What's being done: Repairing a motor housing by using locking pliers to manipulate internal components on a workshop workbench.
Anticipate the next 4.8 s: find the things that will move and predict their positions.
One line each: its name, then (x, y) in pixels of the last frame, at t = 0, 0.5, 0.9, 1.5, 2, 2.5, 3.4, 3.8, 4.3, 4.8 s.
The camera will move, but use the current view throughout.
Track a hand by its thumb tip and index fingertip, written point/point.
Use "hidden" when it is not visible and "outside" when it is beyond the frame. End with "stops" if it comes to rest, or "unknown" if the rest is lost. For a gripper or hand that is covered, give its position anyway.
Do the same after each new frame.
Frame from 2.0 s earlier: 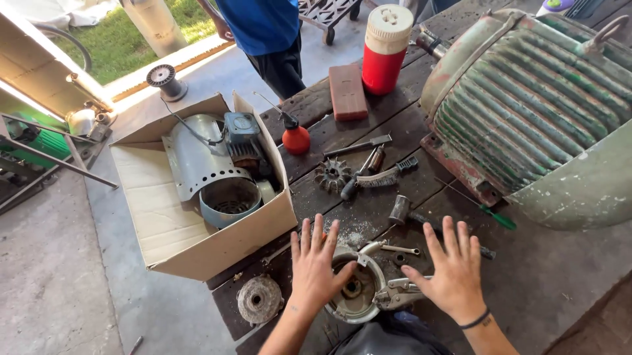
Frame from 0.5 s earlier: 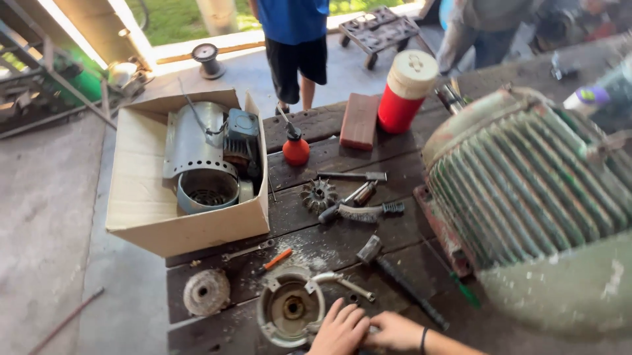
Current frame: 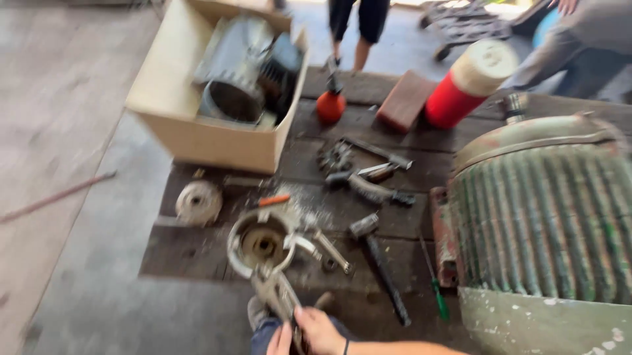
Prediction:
silver locking pliers: (279, 299) (275, 297) (270, 305) (279, 309) (245, 317) (252, 321) (252, 320) (261, 318) (269, 322) (276, 321)
round metal housing with legs: (263, 243) (263, 243) (263, 243) (263, 243) (263, 243) (263, 243) (263, 243) (263, 243) (261, 246) (278, 257)
left hand: (292, 331)/(289, 324) (285, 327)/(281, 322) (268, 340)/(277, 340) outside/(273, 352) (250, 314)/(259, 300) (247, 312)/(257, 300) (249, 316)/(273, 312) (268, 316)/(270, 331) (237, 234)/(229, 231) (264, 230)/(278, 227)
right hand: (295, 309)/(297, 323) (294, 318)/(301, 331) (294, 326)/(288, 328) (272, 328)/(261, 325) outside/(234, 332) outside/(245, 330) (256, 351)/outside (253, 342)/outside outside/(271, 332) outside/(292, 314)

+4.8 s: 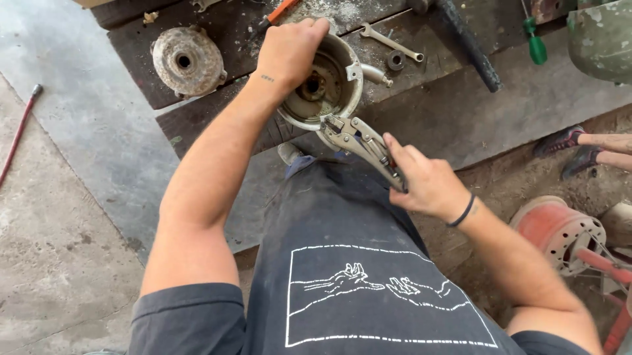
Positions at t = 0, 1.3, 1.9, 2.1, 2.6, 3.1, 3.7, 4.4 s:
silver locking pliers: (367, 147) (350, 62) (362, 99) (368, 111) (353, 62) (349, 55) (344, 48) (309, 39)
left hand: (297, 53)/(315, 38) (340, 28)/(319, 38) (350, 34)/(325, 38) (348, 33)/(326, 37) (345, 29)/(338, 35) outside/(342, 2) outside/(390, 15) outside
right hand: (392, 190)/(388, 133) (386, 19)/(376, 13) (388, 73)/(407, 74) (403, 108)/(407, 83) (389, 5)/(383, 9) unknown

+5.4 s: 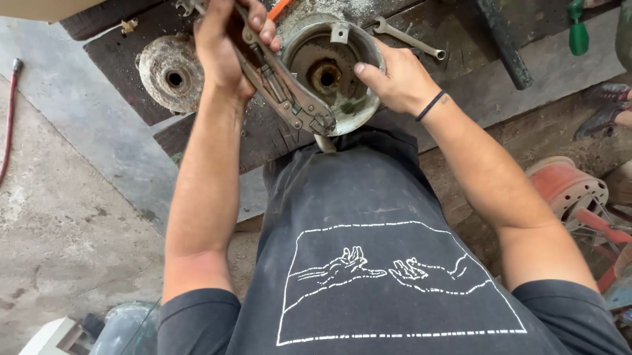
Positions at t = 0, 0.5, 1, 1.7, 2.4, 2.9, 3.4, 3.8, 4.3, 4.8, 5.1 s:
silver locking pliers: (274, 79) (325, 76) (287, 64) (269, 140) hidden hidden (325, 24) (339, 30) (333, 29) (273, 56) (257, 82)
round metal housing with legs: (331, 76) (317, 93) (316, 68) (338, 90) (354, 74) (365, 96) (362, 84) (360, 94) (363, 94) (358, 92) (357, 94)
left hand: outside/(251, 5) outside outside (181, 110)/(178, 103) unknown
right hand: (357, 63)/(354, 40) (348, 67)/(356, 61) (352, 55)/(342, 22) (374, 80)/(383, 45) (387, 93)/(391, 76) (349, 72)/(330, 44) (338, 52)/(342, 48) (349, 64)/(361, 61) (348, 63)/(356, 60) (341, 63)/(338, 56) (340, 63)/(338, 55)

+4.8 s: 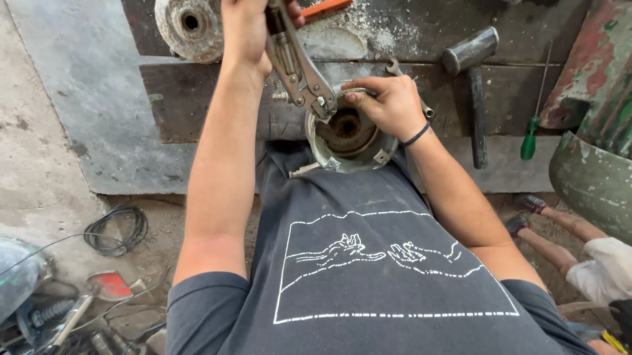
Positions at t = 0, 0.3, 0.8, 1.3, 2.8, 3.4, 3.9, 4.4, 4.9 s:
silver locking pliers: (294, 64) (271, 80) (308, 74) (341, 69) (248, 140) (243, 105) (257, 62) (290, 75) (252, 100)
round metal housing with legs: (352, 126) (349, 127) (346, 129) (335, 135) (328, 131) (318, 127) (316, 132) (312, 145) (325, 139)
left hand: outside (213, 5)/(231, 14) unknown
right hand: (347, 96)/(347, 89) (346, 96)/(346, 88) (354, 94)/(350, 89) (343, 105)/(352, 102) (325, 102)/(327, 91) (319, 94)/(310, 87) (318, 103)/(312, 90) (301, 121)/(302, 116) (324, 105)/(319, 96)

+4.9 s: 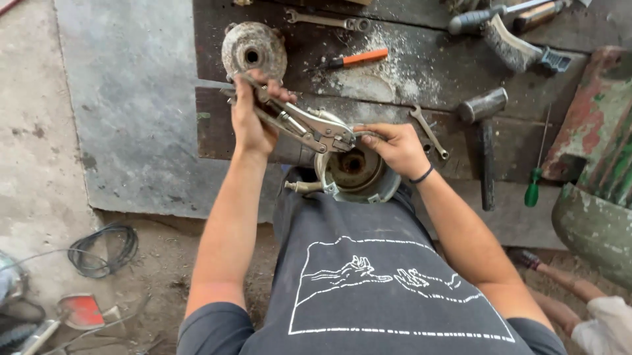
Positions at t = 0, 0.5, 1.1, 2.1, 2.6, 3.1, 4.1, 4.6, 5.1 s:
silver locking pliers: (301, 123) (304, 145) (328, 105) (339, 128) (351, 124) (336, 116) (339, 133) (360, 113) (366, 111)
round metal housing with legs: (357, 165) (366, 159) (375, 147) (377, 149) (386, 151) (383, 143) (393, 146) (372, 167) (364, 158)
left hand: (236, 78)/(262, 77) (244, 142)/(251, 135) (273, 111)/(229, 67) (290, 123)/(310, 111) (317, 99)/(324, 101) (293, 118)/(313, 104) (302, 156)/(317, 120) (337, 79)/(357, 88) (345, 72)/(404, 44)
right hand: (361, 135)/(356, 127) (372, 133)/(368, 124) (402, 121)/(401, 114) (394, 118)/(385, 106) (416, 113)/(408, 97) (304, 155)/(292, 133) (319, 192)/(318, 187) (409, 147)/(389, 112) (392, 121)/(394, 116)

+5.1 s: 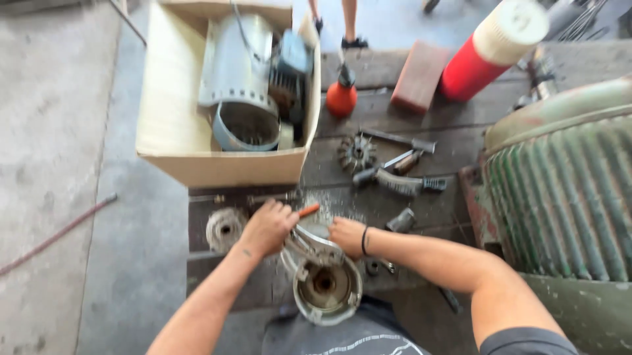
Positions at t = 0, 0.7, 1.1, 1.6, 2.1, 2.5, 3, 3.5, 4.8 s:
silver locking pliers: (304, 247) (314, 257) (321, 284) (310, 280) (317, 255) (308, 263) (321, 301) (329, 300) (316, 329)
round metal housing with legs: (327, 286) (328, 278) (330, 275) (319, 283) (323, 279) (323, 296) (330, 292) (336, 278) (305, 260)
left hand: (284, 225)/(314, 201) (281, 259)/(291, 242) (292, 306)/(290, 290) (274, 286)/(282, 269) (283, 239)/(284, 240) (282, 239)/(282, 244) (282, 306)/(286, 300) (291, 310)/(295, 307) outside
right hand: (340, 251)/(340, 246) (350, 252)/(354, 253) (352, 251)/(354, 254) (354, 275)/(354, 266) (351, 266)/(362, 254) (350, 261)/(356, 262) (369, 290)/(371, 283) (367, 290)/(378, 288) (328, 298)/(339, 301)

